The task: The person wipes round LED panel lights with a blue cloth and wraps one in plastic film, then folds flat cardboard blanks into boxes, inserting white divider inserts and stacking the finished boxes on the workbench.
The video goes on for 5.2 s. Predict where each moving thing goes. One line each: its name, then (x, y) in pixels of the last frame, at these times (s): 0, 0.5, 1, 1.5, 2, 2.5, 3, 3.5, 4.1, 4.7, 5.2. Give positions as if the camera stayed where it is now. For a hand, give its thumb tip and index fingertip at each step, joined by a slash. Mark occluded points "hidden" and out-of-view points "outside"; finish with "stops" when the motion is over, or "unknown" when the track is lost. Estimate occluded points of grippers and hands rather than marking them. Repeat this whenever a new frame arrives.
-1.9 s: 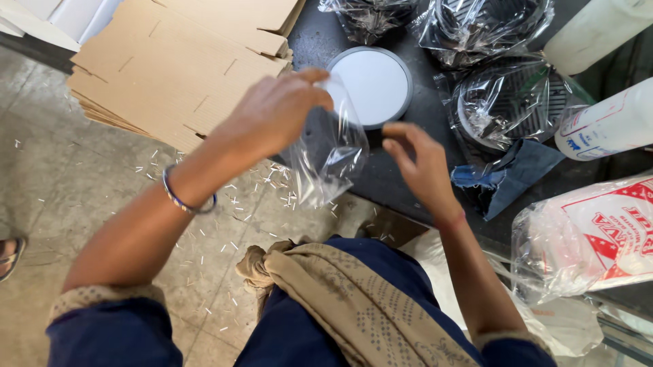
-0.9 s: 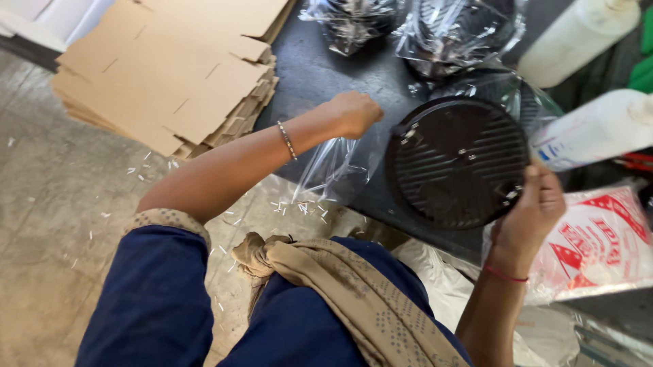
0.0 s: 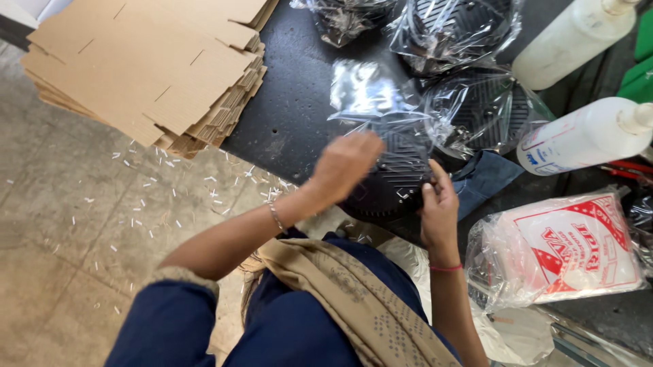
round black LED panel light with white face: (386, 171) (379, 145) (360, 135) (351, 126) (343, 125) (345, 113) (321, 161) (323, 148) (325, 151) (335, 155) (327, 151)
clear plastic bag: (375, 110) (361, 131) (361, 133) (354, 131) (344, 136) (349, 119) (337, 144) (330, 135) (331, 144) (340, 152) (333, 146)
left hand: (367, 158)/(379, 147) (344, 188)/(344, 180) (359, 172)/(371, 138) (399, 177)/(401, 173) (303, 184)/(334, 133) (350, 139)/(355, 141) (312, 70)/(325, 89) (311, 48)/(335, 72) (337, 104)/(339, 93) (352, 108)/(348, 101) (325, 116)/(340, 114)
right hand: (424, 184)/(428, 160) (421, 170)/(431, 163) (405, 172)/(413, 170) (400, 171)/(397, 159) (377, 164)/(390, 155) (426, 187)/(424, 180) (377, 134)/(361, 135) (352, 123)/(347, 113) (351, 122)/(348, 116) (354, 128)/(353, 119) (357, 124)/(357, 114)

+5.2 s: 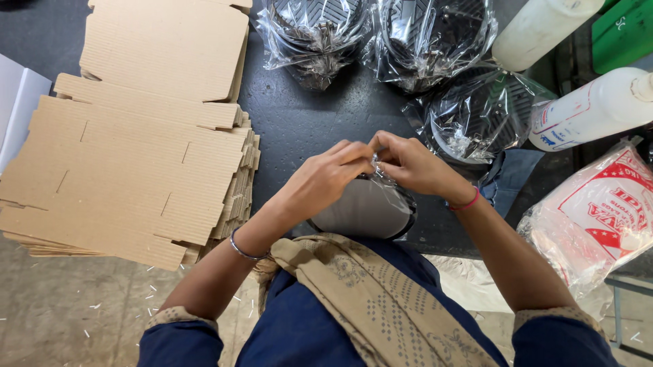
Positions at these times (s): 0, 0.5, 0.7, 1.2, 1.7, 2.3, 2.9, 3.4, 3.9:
round black LED panel light with white face: (363, 206) (377, 207) (373, 206) (365, 144) (379, 115) (360, 125) stops
clear plastic bag: (365, 198) (380, 201) (374, 199) (363, 147) (376, 117) (358, 126) stops
brown and white cardboard box blank: (133, 143) (133, 143) (133, 143) (133, 143) (133, 143) (145, 140) (172, 137) (163, 135) (179, 136)
left hand: (352, 175)/(368, 169) (370, 190)/(375, 171) (367, 182)/(374, 164) (283, 177)/(259, 144) (73, 205)/(29, 200) (38, 181)/(23, 175) (76, 199)/(61, 200) (56, 201)/(43, 193) (107, 217)/(110, 203)
right hand: (377, 165)/(374, 155) (382, 169)/(369, 165) (381, 180)/(367, 157) (401, 119)/(400, 114) (419, 127)/(424, 120) (251, 204)/(272, 179) (277, 171)/(293, 142) (270, 163)/(295, 145) (271, 188)/(280, 166)

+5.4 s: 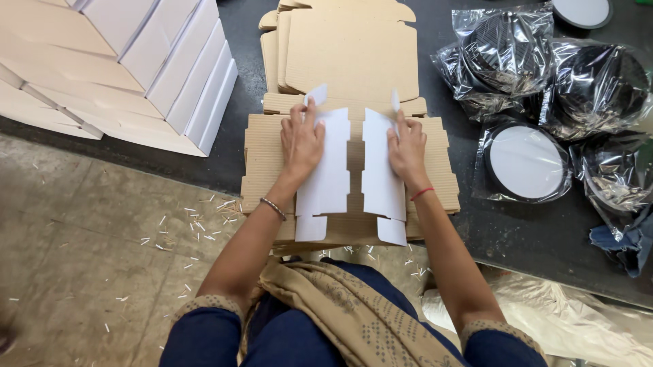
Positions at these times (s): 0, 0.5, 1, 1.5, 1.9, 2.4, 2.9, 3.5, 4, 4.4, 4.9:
brown and white cardboard box blank: (353, 133) (352, 138) (353, 143) (353, 160) (359, 160) (356, 157) (355, 148) (361, 130) (359, 141) (356, 148) (360, 153)
left hand: (321, 124)/(309, 100) (344, 122)/(340, 115) (315, 75)/(315, 94) (218, 190)/(235, 188) (332, 254)/(329, 232) (333, 243)/(332, 217) (321, 217)/(316, 192) (294, 76)/(316, 82) (297, 85)/(318, 97) (282, 97)/(292, 101) (305, 132)/(296, 114)
right hand: (387, 133)/(399, 112) (366, 124)/(370, 113) (405, 90)/(399, 107) (495, 199)/(462, 200) (366, 261)/(374, 241) (357, 250)/(365, 215) (370, 224)/(361, 216) (386, 214)/(375, 208) (377, 220)/(371, 215) (371, 218)/(361, 211) (349, 225)/(315, 209)

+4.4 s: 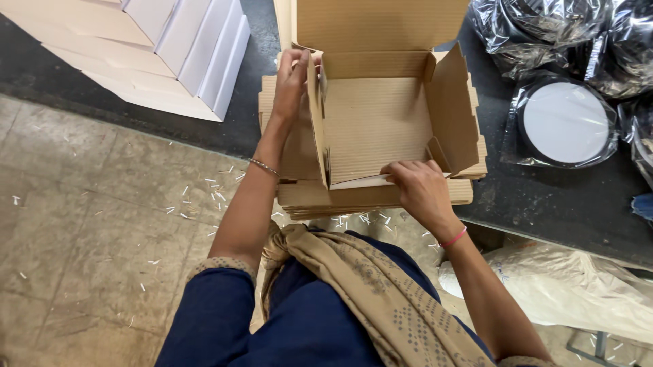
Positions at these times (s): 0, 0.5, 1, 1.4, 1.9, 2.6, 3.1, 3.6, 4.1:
brown and white cardboard box blank: (380, 107) (384, 112) (387, 108) (391, 104) (389, 94) (416, 92) (418, 76) (381, 67) (400, 75)
left hand: (303, 52)/(312, 58) (327, 89)/(317, 71) (331, 92)/(324, 73) (350, 93)/(322, 69) (337, 90)/(318, 68) (389, 150)/(382, 134) (371, 128)/(373, 126) (385, 162)/(381, 141) (397, 160)/(378, 133)
right hand: (395, 178)/(384, 171) (372, 185)/(338, 168) (364, 187)/(342, 160) (369, 186)/(371, 174) (350, 163)/(358, 134) (398, 158)/(409, 149) (399, 159)/(412, 144) (459, 98)/(451, 88) (463, 129)/(447, 109)

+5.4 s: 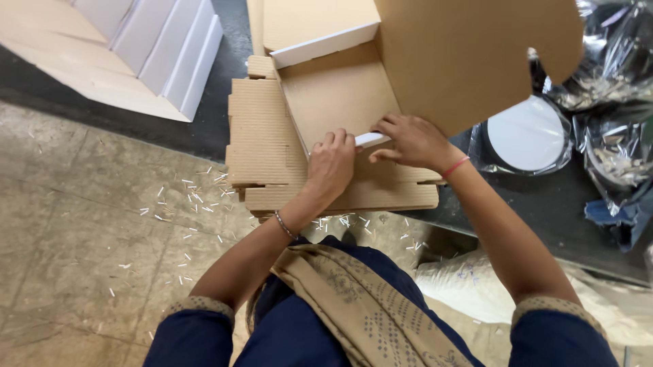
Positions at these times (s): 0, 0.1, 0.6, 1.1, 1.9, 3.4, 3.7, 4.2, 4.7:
round black LED panel light with white face: (525, 134) (525, 134) (525, 134) (526, 131) (369, 93) hidden hidden hidden hidden
clear plastic bag: (522, 138) (522, 138) (522, 138) (524, 132) (368, 90) hidden hidden hidden hidden
brown and white cardboard box blank: (352, 92) (352, 90) (331, 88) (322, 101) (337, 120) (340, 125) (338, 115) (345, 40) (349, 34)
left hand: (360, 147)/(349, 143) (361, 146)/(346, 143) (367, 148)/(357, 131) (334, 172)/(359, 160) (289, 116)/(291, 100) (292, 191)/(286, 134) (301, 178)/(288, 128) outside outside
right hand: (377, 152)/(377, 132) (369, 155)/(376, 133) (375, 134)/(384, 113) (495, 157)/(503, 138) (421, 57)/(415, 55) (400, 184)/(391, 132) (393, 171)/(393, 126) outside outside

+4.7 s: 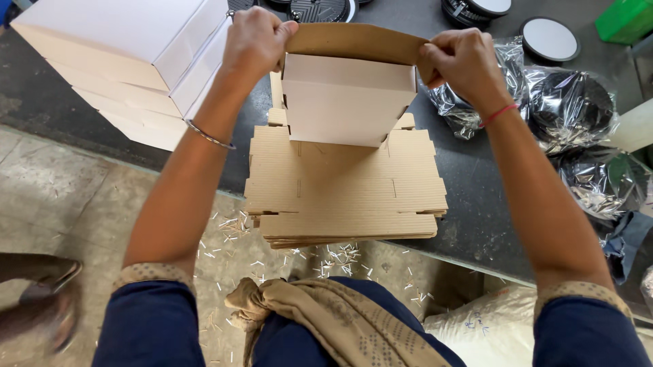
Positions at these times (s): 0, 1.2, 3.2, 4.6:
brown cardboard box blank: (347, 163) (347, 163) (347, 163) (350, 149)
left hand: (296, 22)/(282, 44) (311, 88)/(293, 76) (167, 148)/(151, 128) (261, 212)/(258, 200)
right hand: (425, 47)/(425, 50) (408, 102)/(417, 83) unknown

